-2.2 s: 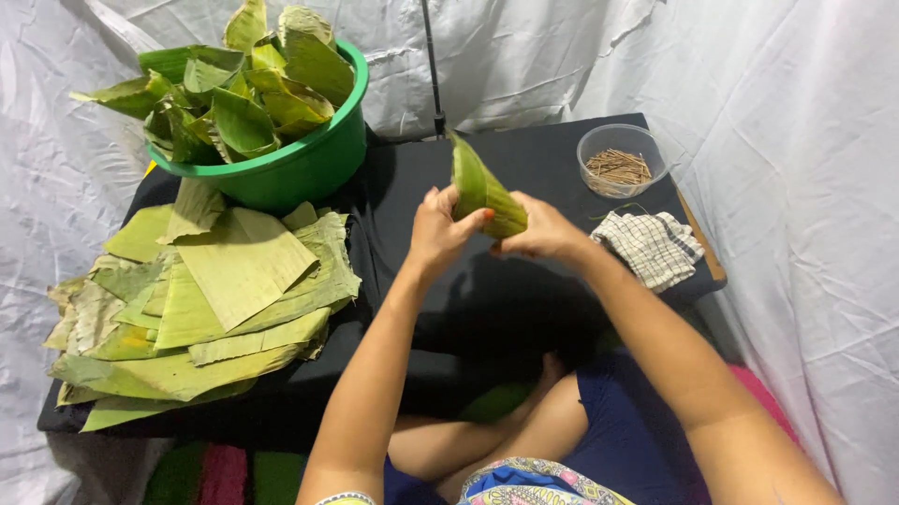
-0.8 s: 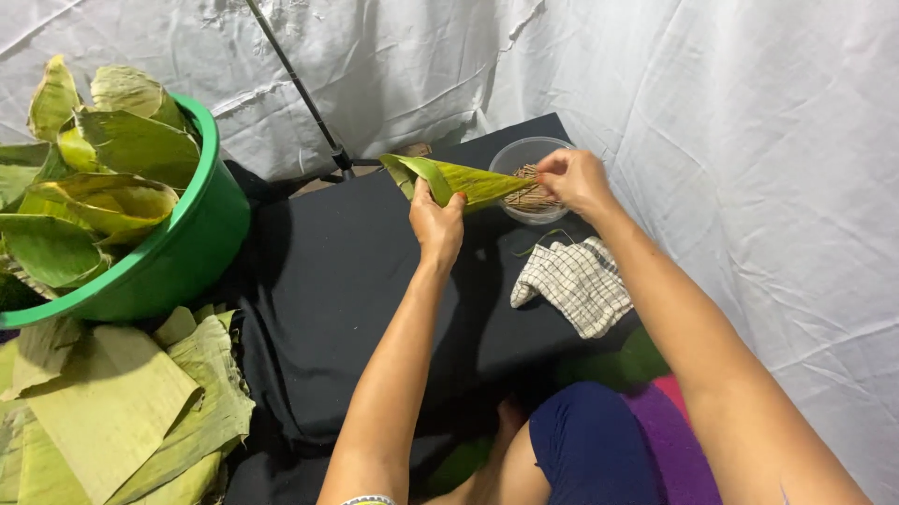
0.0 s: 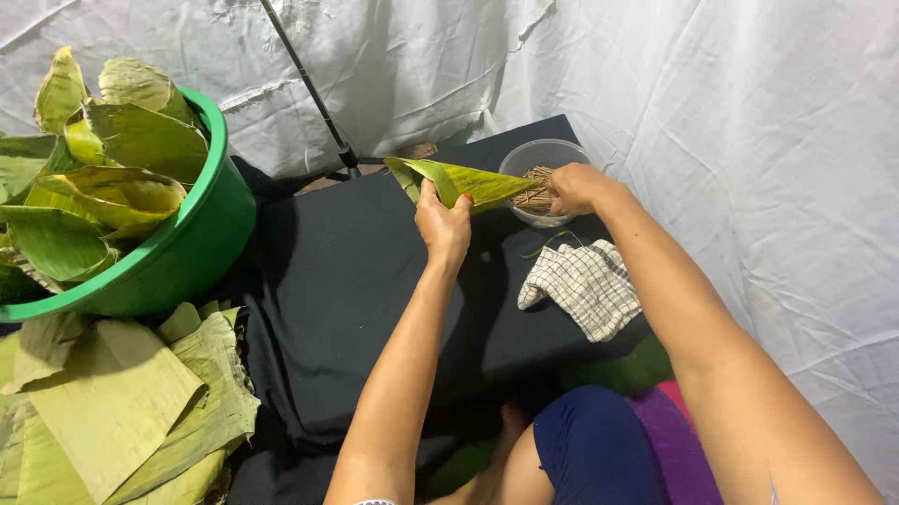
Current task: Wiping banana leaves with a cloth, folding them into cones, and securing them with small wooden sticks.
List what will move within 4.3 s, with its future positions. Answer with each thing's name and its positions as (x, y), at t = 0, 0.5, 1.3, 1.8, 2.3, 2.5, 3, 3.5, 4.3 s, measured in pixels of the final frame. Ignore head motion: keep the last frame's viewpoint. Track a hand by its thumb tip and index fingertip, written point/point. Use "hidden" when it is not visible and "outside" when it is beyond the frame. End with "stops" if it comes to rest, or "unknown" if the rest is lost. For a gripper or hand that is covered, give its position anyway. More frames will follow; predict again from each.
banana leaf cone: (461, 184) (459, 184) (459, 188) (452, 184) (449, 170) (454, 172) (448, 183) (427, 194) (480, 219)
small wooden stick: hidden hidden hidden (487, 204) (488, 197) (490, 202) (480, 206) (467, 215) hidden
left hand: (470, 193)/(425, 174) (468, 195)/(426, 175) (469, 198)/(443, 183) (474, 198)/(459, 190) (481, 198)/(477, 195) (484, 197)/(478, 190) (467, 194)/(462, 187) (461, 209)/(444, 196) (468, 257)/(473, 260)
right hand: (556, 211)/(561, 204) (568, 183)/(562, 173) (562, 190)/(564, 183) (497, 204)/(493, 200) (492, 203)/(492, 199) (495, 208)/(494, 203) (482, 207)/(486, 196) (463, 217)/(469, 211) (447, 270)/(452, 235)

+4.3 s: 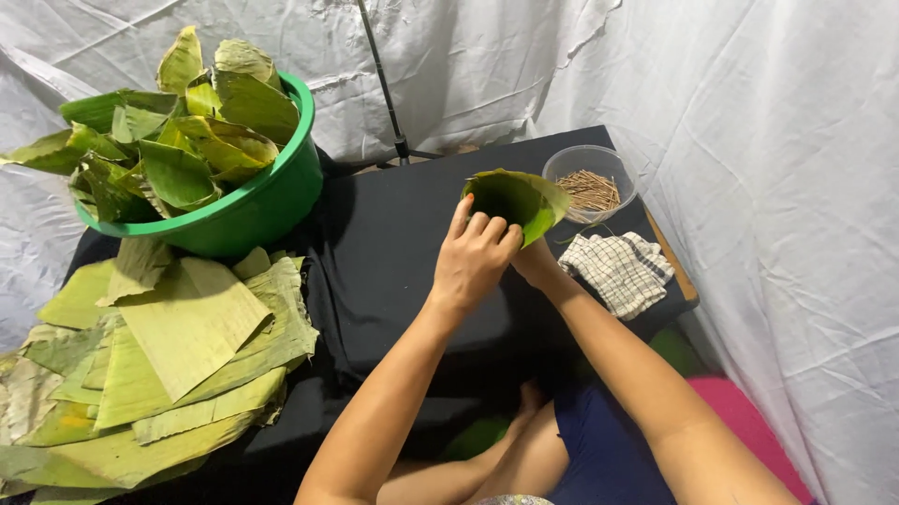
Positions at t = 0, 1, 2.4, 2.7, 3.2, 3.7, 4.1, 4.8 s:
banana leaf cone: (517, 202) (459, 245) (438, 242) (428, 246) (404, 203) (425, 230) (443, 240) (442, 276)
left hand: (506, 227)/(510, 228) (433, 251)/(432, 253) (381, 231)/(370, 200) (396, 238)/(336, 204) (472, 249)/(466, 207) (449, 272)/(398, 221) (452, 286)/(415, 225) (434, 286)/(417, 240)
right hand: (481, 251)/(489, 220) (502, 230)/(484, 203) (493, 214)/(493, 221) (476, 241)/(472, 231) (464, 284)/(459, 265) (469, 287)/(461, 275) (495, 221)/(467, 222) (473, 255)/(447, 245)

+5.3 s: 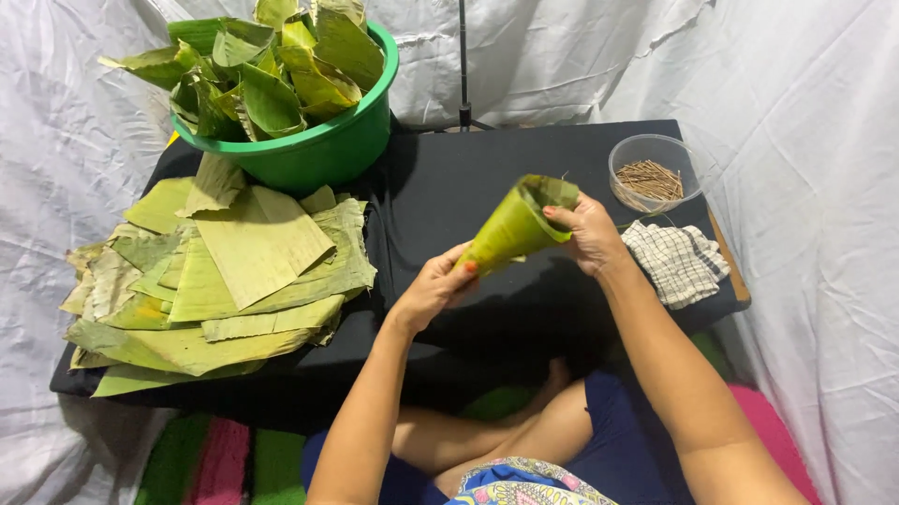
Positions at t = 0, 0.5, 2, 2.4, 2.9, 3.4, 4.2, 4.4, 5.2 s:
banana leaf cone: (517, 226) (494, 218) (334, 80) (321, 82) (315, 94) (311, 86) stops
pale split banana leaf piece: (261, 243) (261, 243) (261, 243) (261, 243) (261, 243) (261, 243) (251, 267) (236, 257) (183, 188)
left hand: (471, 268)/(479, 246) (436, 243)/(438, 236) (284, 144)/(284, 145) (288, 148)/(293, 152) (271, 143)/(276, 143) (241, 221)/(234, 210) (246, 303)/(236, 284) (236, 308)/(227, 292) (236, 249)/(212, 245)
right hand: (543, 211)/(545, 190) (545, 183)/(530, 162) (368, 100)/(386, 82) (338, 82)/(381, 73) (365, 115)/(368, 79) (341, 205)/(340, 187) (315, 235)/(313, 229) (305, 253)/(293, 231) (274, 162)/(248, 149)

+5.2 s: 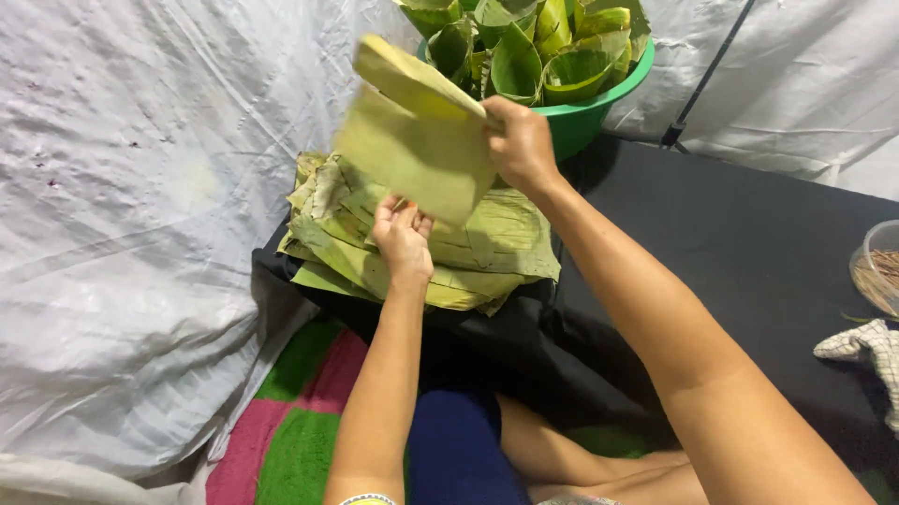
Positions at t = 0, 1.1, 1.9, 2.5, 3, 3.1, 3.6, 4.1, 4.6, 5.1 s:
pale split banana leaf piece: (419, 136) (437, 190) (447, 185) (454, 182) (454, 182) (454, 182) (457, 190) (457, 187) (466, 185) (462, 254)
dark-streaked banana leaf piece: (471, 237) (471, 237) (453, 163) (453, 253) (476, 253) (468, 251) (477, 274) (481, 275) (476, 278) (478, 313)
left hand: (415, 201)/(398, 191) (370, 192)/(353, 166) (321, 143)/(335, 143) (385, 257)/(351, 218) (385, 237)/(382, 214) (382, 237)/(385, 215) (399, 248)/(397, 235) (401, 248)/(394, 238) (384, 242)/(384, 228) (396, 249)/(384, 227)
right hand: (485, 133)/(469, 114) (439, 258)/(433, 225) (489, 138)/(483, 129) (535, 227)/(551, 206) (565, 245)/(572, 224) (566, 244)/(572, 231) (511, 183)/(518, 163) (521, 155)/(521, 163) (534, 146)/(538, 132) (535, 242)/(560, 210)

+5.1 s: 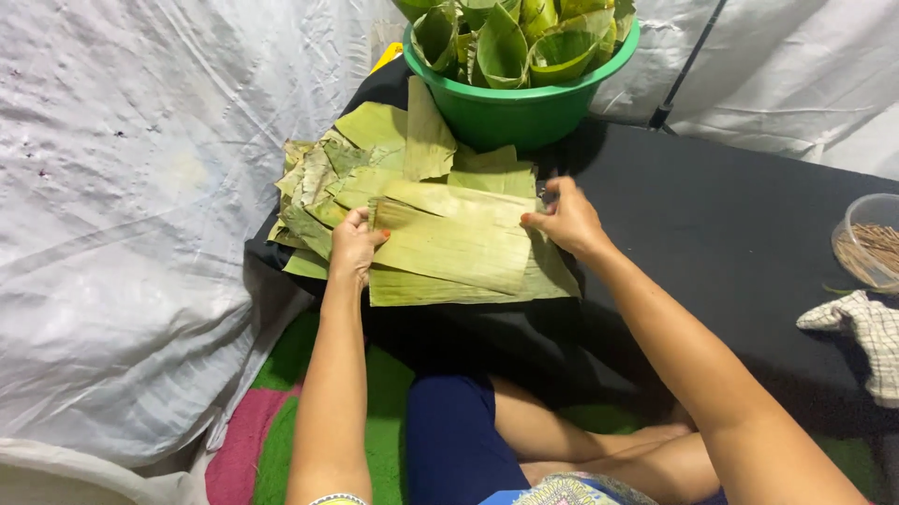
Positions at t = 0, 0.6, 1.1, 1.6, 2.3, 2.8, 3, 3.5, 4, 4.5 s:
pale split banana leaf piece: (454, 234) (535, 225) (690, 259) (700, 269) (717, 293) (701, 306) (711, 312) (701, 293) (694, 304) (702, 291)
dark-streaked banana leaf piece: (471, 289) (556, 300) (755, 337) outside stops
left hand: (389, 233)/(376, 212) (446, 224)/(446, 181) (574, 243)/(575, 203) (666, 311)/(662, 265) (645, 238)/(642, 201) (671, 270)/(668, 263) (671, 271)/(681, 249) (661, 253)/(668, 241) (653, 251)/(665, 250) (668, 265)/(661, 251)
right hand: (525, 221)/(549, 189) (607, 238)/(618, 216) (747, 294)/(778, 257) (762, 276)/(763, 255) (755, 267)/(752, 249) (739, 257)/(745, 261) (735, 262)/(743, 255) (732, 275)/(744, 252) (724, 278)/(731, 257) (733, 281)/(760, 245)

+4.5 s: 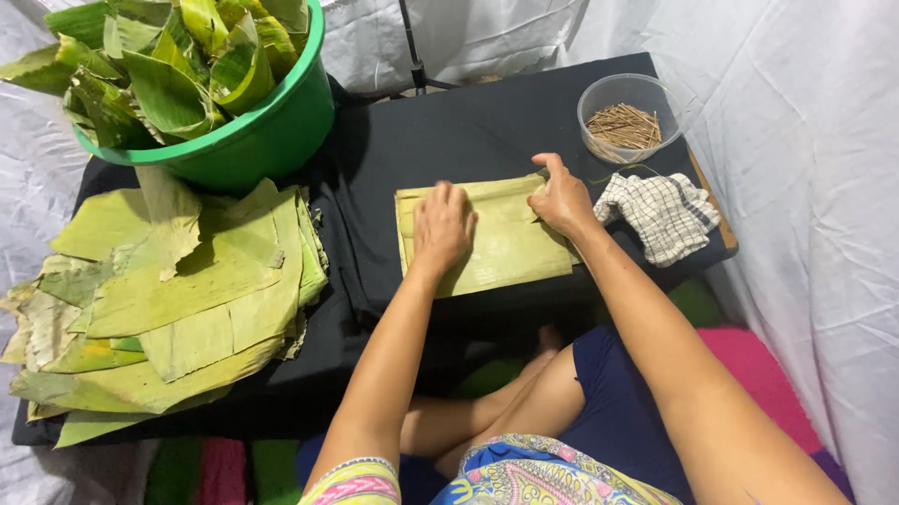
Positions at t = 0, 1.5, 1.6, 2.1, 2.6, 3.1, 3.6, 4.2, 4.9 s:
pale split banana leaf piece: (489, 236) (462, 240) (475, 237) (474, 236) (461, 239) (491, 209) (453, 251) (493, 230) (491, 226)
white checked cloth: (660, 215) (522, 225) (555, 215) (552, 216) (523, 226) (474, 241) (491, 227) (403, 227) (382, 227)
left hand: (474, 215)/(462, 206) (439, 241)/(435, 218) (440, 240)/(436, 214) (440, 240)/(434, 216) (435, 242)/(433, 218) (410, 209)/(380, 174) (424, 215)/(410, 188) (467, 239)/(465, 207) (424, 224)/(422, 197)
right hand: (531, 202)/(536, 161) (466, 219)/(462, 195) (506, 201)/(498, 179) (504, 207)/(496, 184) (470, 224)/(467, 196) (429, 246)/(421, 226) (480, 182)/(476, 157) (516, 216)/(501, 195) (521, 203)/(536, 154)

